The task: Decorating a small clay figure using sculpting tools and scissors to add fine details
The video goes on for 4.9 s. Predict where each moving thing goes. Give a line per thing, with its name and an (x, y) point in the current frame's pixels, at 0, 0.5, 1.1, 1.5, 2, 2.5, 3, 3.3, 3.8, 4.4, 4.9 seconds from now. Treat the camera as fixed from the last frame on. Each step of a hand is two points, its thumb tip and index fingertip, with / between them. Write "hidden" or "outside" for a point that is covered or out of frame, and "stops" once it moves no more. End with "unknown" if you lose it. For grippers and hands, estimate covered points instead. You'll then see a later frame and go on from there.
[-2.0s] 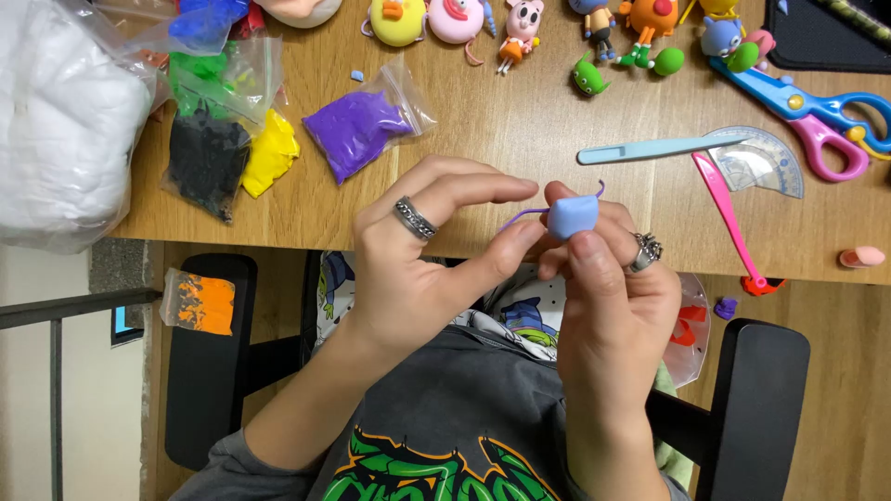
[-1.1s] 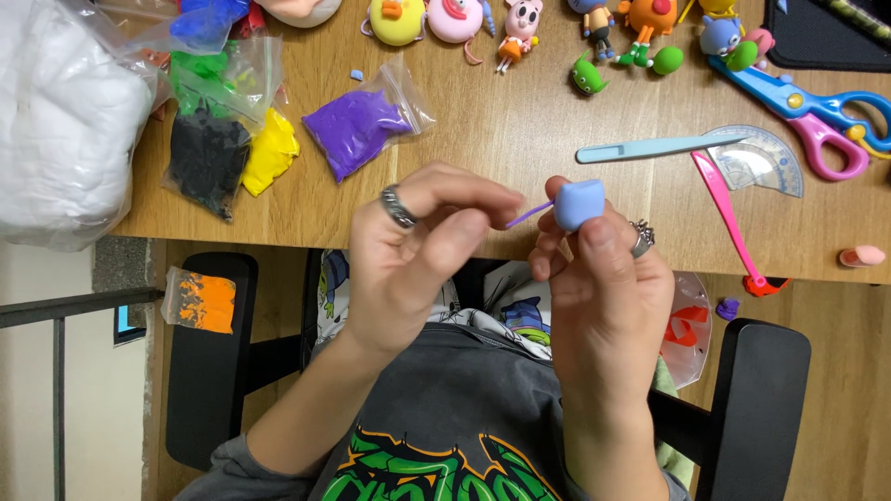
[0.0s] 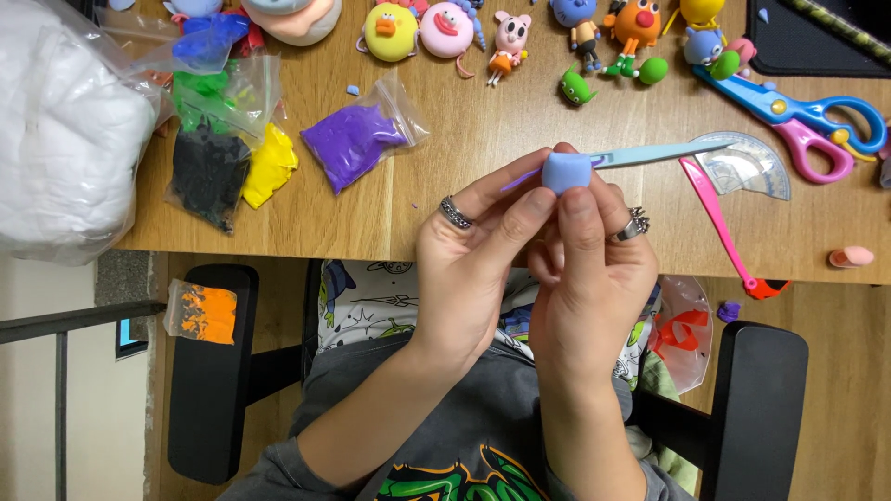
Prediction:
light blue clay figure with purple strip: (567, 173) (564, 174) (564, 179) (560, 179) (560, 179) (556, 179) (556, 181) (549, 181) (555, 199) (566, 230) (577, 219)
left hand: (565, 229)/(550, 154) (558, 226)/(545, 160) (550, 217)/(542, 162) (548, 212)/(542, 165) (539, 207)/(539, 165) (537, 205)/(533, 165) (537, 207)/(533, 168) (530, 210)/(527, 167) (529, 204)/(543, 172) (548, 224)/(523, 176) (553, 234)/(565, 198)
right hand: (576, 197)/(568, 159) (580, 195)/(583, 157) (582, 199)/(593, 158) (575, 202)/(595, 159) (570, 204)/(603, 165) (567, 207)/(598, 175) (566, 210)/(602, 176) (568, 214)/(624, 166) (618, 217)/(609, 160) (572, 253)/(606, 174) (571, 247)/(620, 167)

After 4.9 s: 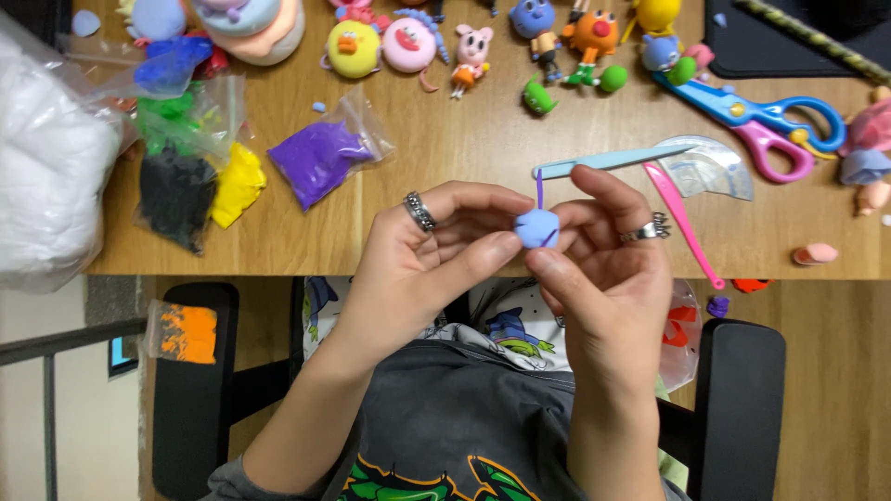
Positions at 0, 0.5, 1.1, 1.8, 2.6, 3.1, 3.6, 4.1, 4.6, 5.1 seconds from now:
light blue clay figure with purple strip: (537, 230) (540, 233) (535, 232) (531, 227) (525, 207) (516, 215) (503, 221) (498, 210) stops
blue and pink scissors: (739, 113) (739, 113) (739, 113) (739, 113) (739, 113) (729, 115) (765, 153) (615, 269) (582, 261) (584, 258)
left hand: (511, 246)/(523, 210) (512, 239)/(533, 207) (514, 247)/(526, 214) (517, 244)/(529, 210) (520, 244)/(522, 189) (518, 242)/(514, 199) (501, 242)/(502, 195) (493, 235)/(493, 189) (492, 244)/(499, 190) (489, 245)/(482, 173)
right hand: (534, 257)/(579, 176) (546, 258)/(574, 176) (544, 257)/(568, 177) (548, 240)/(559, 229) (846, 151)/(826, 120) (776, 150)/(784, 113) (809, 193)/(818, 155) (628, 337)/(648, 264) (597, 324)/(623, 253) (603, 317)/(635, 248)

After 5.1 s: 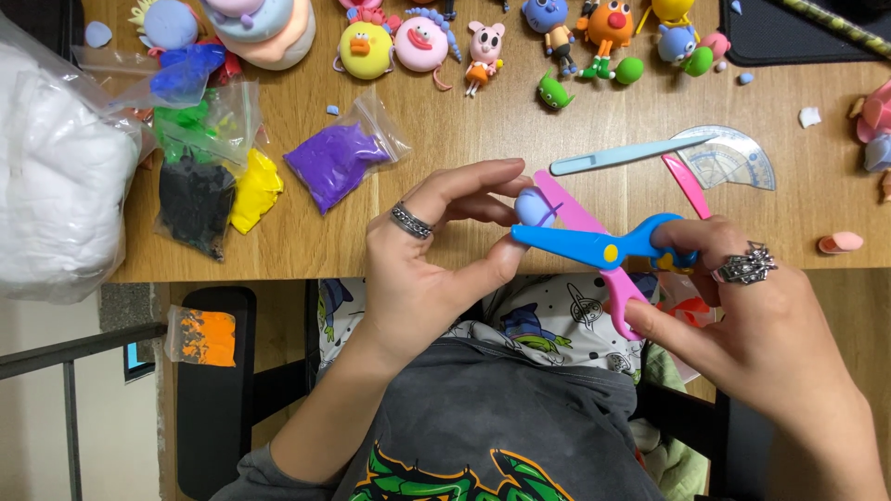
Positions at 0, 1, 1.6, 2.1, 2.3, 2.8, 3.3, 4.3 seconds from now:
light blue clay figure with purple strip: (535, 209) (532, 212) (530, 209) (527, 211) (525, 217) (520, 221) (522, 227) (534, 240)
blue and pink scissors: (611, 253) (613, 252) (618, 248) (686, 179) (696, 159) (699, 144) (689, 146) (689, 146)
small purple clay offcut: hidden hidden hidden (620, 124) (625, 116) (637, 107) (628, 106) (628, 106)
left hand: (519, 244)/(511, 171) (525, 238)/(515, 174) (538, 237)/(519, 177) (524, 234)/(519, 192) (519, 241)/(512, 201) (510, 244)/(503, 214) (515, 256)/(499, 223) (531, 269)/(514, 226)
right hand: (630, 312)/(662, 242) (641, 303)/(666, 246) (648, 291)/(675, 243) (719, 219)/(741, 187) (738, 196)/(750, 163) (728, 186)/(749, 128) (543, 253)/(545, 210) (572, 232)/(561, 214)

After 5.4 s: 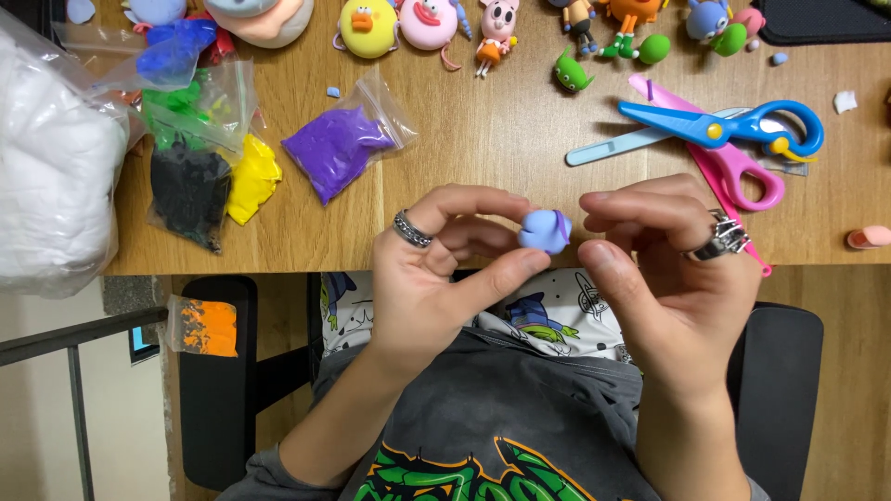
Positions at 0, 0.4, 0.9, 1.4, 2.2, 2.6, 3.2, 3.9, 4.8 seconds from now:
light blue clay figure with purple strip: (544, 231) (547, 225) (562, 232) (558, 230) (522, 192) (523, 197) (515, 202) (527, 225) (535, 235)
blue and pink scissors: (714, 134) (714, 134) (714, 134) (714, 134) (713, 150) (710, 171) (732, 149) (667, 232) (642, 232)
small purple clay offcut: (650, 89) (650, 89) (650, 89) (650, 89) (640, 116) (629, 158) hidden hidden hidden
left hand: (543, 262)/(519, 214) (546, 261)/(521, 195) (561, 267)/(550, 197) (556, 263)/(549, 203) (524, 226)/(515, 173) (525, 228)/(520, 173) (516, 227)/(511, 175) (531, 251)/(524, 200) (541, 258)/(531, 211)
right hand: (591, 242)/(598, 206) (579, 248)/(580, 210) (585, 253)/(587, 207) (597, 249)/(609, 197) (795, 169)/(776, 122) (787, 191)/(772, 125) (787, 159)/(804, 124) (670, 255)/(737, 198) (665, 239)/(709, 198)

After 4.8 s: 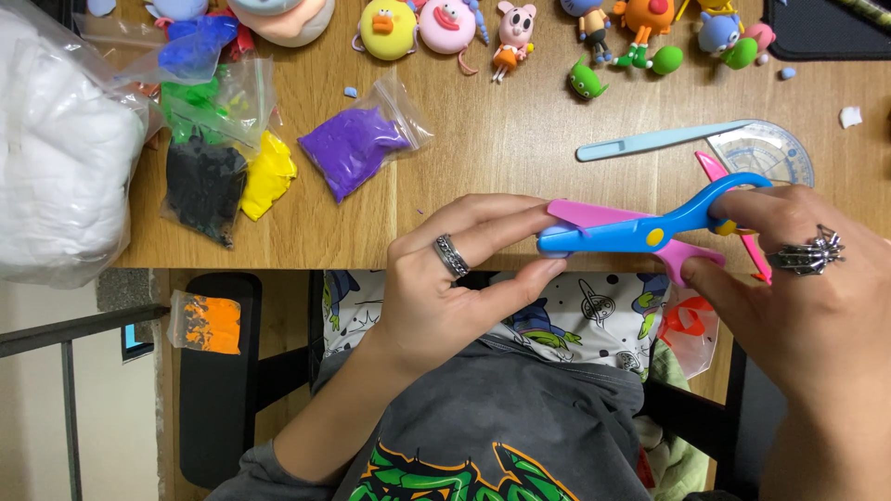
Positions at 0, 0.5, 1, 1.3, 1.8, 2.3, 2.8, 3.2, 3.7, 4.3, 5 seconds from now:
light blue clay figure with purple strip: (554, 237) (553, 240) (538, 222) (529, 231) (533, 243) (547, 241) (553, 231) (564, 223) (562, 220) (564, 239) (553, 239)
blue and pink scissors: (654, 238) (659, 234) (712, 161) (710, 148) (714, 128) (728, 121) (721, 105) (724, 93) stops
small purple clay offcut: hidden hidden (645, 122) (638, 120) (643, 106) (652, 107) (649, 104) stops
left hand: (558, 259)/(552, 212) (558, 252)/(558, 202) (544, 242)/(536, 192) (537, 247)/(536, 200) (544, 260)/(537, 224) (564, 264)/(547, 229) (567, 259)/(553, 225) (578, 244)/(565, 211) (527, 263)/(523, 172) (562, 239)/(555, 196) (559, 249)/(544, 205)
right hand: (675, 245)/(721, 205) (688, 230)/(723, 206) (751, 202)/(774, 154) (759, 193)/(767, 142) (751, 178)/(770, 126) (777, 173)/(784, 107) (764, 158)/(804, 87) (581, 273)/(631, 192) (567, 245)/(610, 180) (561, 265)/(615, 183) (577, 250)/(595, 188)

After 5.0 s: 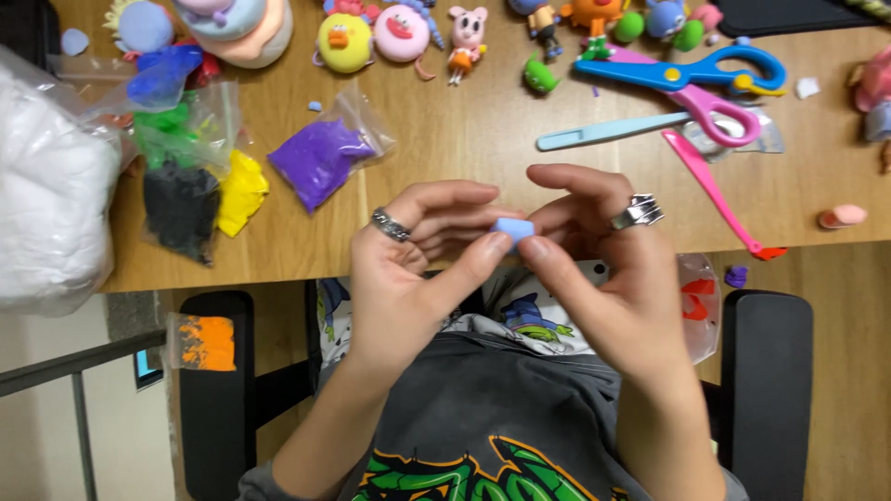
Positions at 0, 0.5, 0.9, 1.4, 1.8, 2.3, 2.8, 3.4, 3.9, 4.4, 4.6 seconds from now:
light blue clay figure with purple strip: (512, 232) (493, 187) (485, 185) (479, 177) stops
small purple clay offcut: (594, 92) (594, 92) (594, 92) (594, 92) (594, 92) hidden hidden hidden (581, 139) (527, 173) (518, 177)
left hand: (506, 241)/(489, 199) (505, 194)/(495, 161) (482, 190)/(479, 174) (387, 209)/(392, 200) (377, 196)/(384, 190) (363, 218)/(367, 208) (410, 176)/(418, 170) (438, 157)/(446, 155) (446, 174)/(452, 163) (498, 171)/(485, 167) (493, 172)/(483, 159)
right hand: (526, 241)/(539, 179) (708, 249)/(697, 243) (599, 294)/(592, 290) (459, 265)/(474, 262) (452, 270)/(469, 261) (464, 128)/(468, 142) (687, 107)/(683, 97) (593, 93)/(659, 122) (613, 174)/(582, 135) (564, 215)/(523, 169) (551, 232)/(524, 170)

